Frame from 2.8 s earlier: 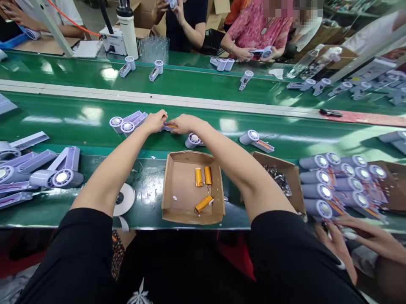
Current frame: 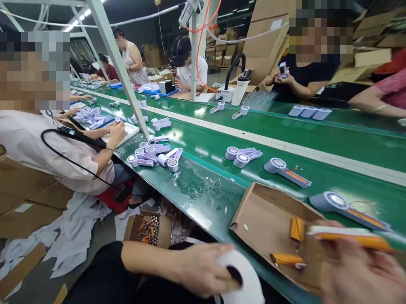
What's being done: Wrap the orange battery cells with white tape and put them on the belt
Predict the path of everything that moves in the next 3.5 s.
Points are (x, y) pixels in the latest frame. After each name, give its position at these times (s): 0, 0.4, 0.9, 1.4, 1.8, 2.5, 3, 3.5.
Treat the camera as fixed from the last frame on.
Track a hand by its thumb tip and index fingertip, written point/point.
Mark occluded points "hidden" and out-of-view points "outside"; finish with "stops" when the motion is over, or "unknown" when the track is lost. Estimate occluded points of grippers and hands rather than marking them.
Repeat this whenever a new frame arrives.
white tape roll: (237, 277) (201, 201) (201, 201) (201, 201) (201, 201) (201, 201) (201, 201) hidden
orange battery cell: (350, 239) (324, 257) (314, 259) (282, 231) (321, 269) (331, 193) (307, 188) (301, 189)
lavender handheld fan housing: (246, 158) (246, 158) (259, 165) (258, 170) (270, 175) (277, 184) (286, 188) (290, 188)
left hand: (223, 263)/(232, 258) (221, 185)/(223, 179) (261, 171)/(261, 164) (261, 177)/(262, 172) (267, 179)/(268, 174) (271, 186)/(271, 182) (287, 180)/(286, 181) (289, 185)/(294, 182)
right hand: (321, 227)/(332, 231) (320, 252)/(335, 244) (312, 256)/(318, 243) (271, 234)/(270, 221) (328, 265)/(319, 245) (326, 192)/(332, 181) (300, 190)/(301, 181) (298, 196)/(296, 187)

